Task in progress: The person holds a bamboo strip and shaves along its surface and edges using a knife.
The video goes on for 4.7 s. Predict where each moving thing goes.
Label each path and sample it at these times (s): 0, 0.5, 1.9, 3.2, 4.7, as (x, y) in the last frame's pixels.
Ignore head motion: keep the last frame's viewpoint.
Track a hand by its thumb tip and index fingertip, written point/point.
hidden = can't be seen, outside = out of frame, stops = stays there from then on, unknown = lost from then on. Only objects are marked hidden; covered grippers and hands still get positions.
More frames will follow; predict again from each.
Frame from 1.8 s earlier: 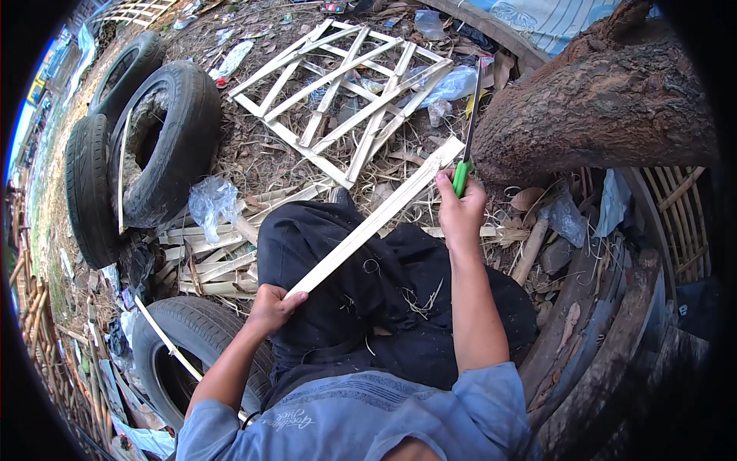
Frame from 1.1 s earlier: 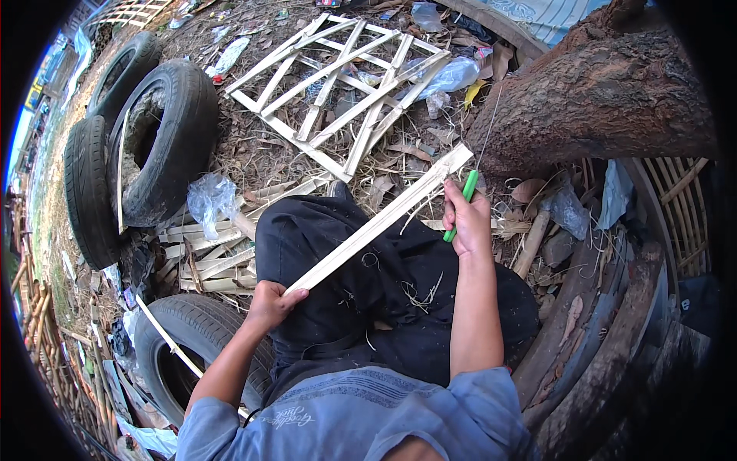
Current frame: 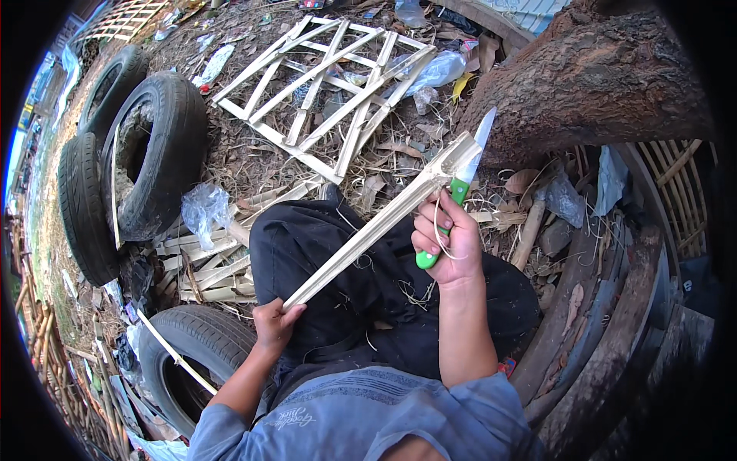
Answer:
flat pale bamboo strip: (380, 224) (390, 232) (379, 219) (385, 228) (353, 209)
knife with green handle: (463, 179) (504, 194) (507, 204) (466, 206) (441, 171)
left hand: (305, 306)/(282, 317) (307, 308)/(283, 318) (303, 304)/(284, 313) (304, 304)/(281, 315) (291, 289)/(277, 316)
right hand: (449, 189)/(444, 202) (457, 209)/(452, 209) (428, 211)/(445, 195) (456, 205)/(452, 213) (430, 187)/(439, 196)

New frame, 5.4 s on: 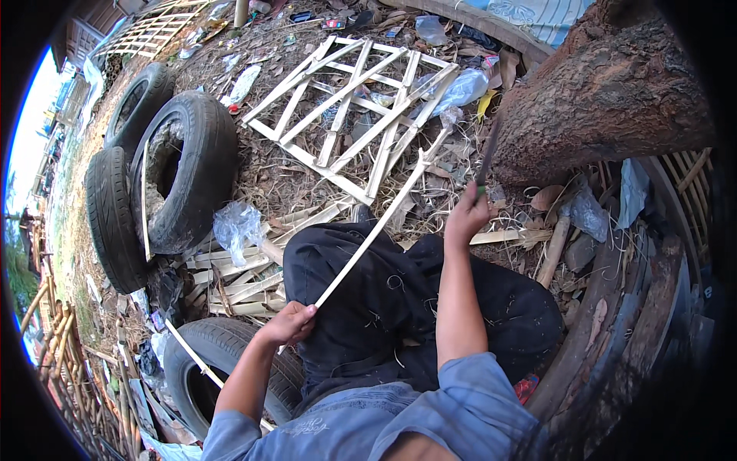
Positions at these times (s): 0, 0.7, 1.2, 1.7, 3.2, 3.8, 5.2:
flat pale bamboo strip: (378, 227) (375, 217) (374, 215) (375, 219) (377, 223) (362, 208) (370, 215)
knife with green handle: (483, 173) (416, 162) (471, 179) (441, 138) (445, 166) (400, 156) (402, 162)
left hand: (316, 304)/(302, 330) (323, 303)/(312, 328) (322, 304)/(309, 332) (326, 304)/(316, 331) (321, 301)/(307, 328) (327, 305)/(320, 329) (324, 302)/(313, 330)
right hand: (470, 183)/(469, 193) (419, 181)/(433, 190) (437, 180)/(447, 177) (417, 159)/(421, 165) (447, 172)/(452, 177) (408, 174)/(422, 182) (419, 174)/(425, 184)

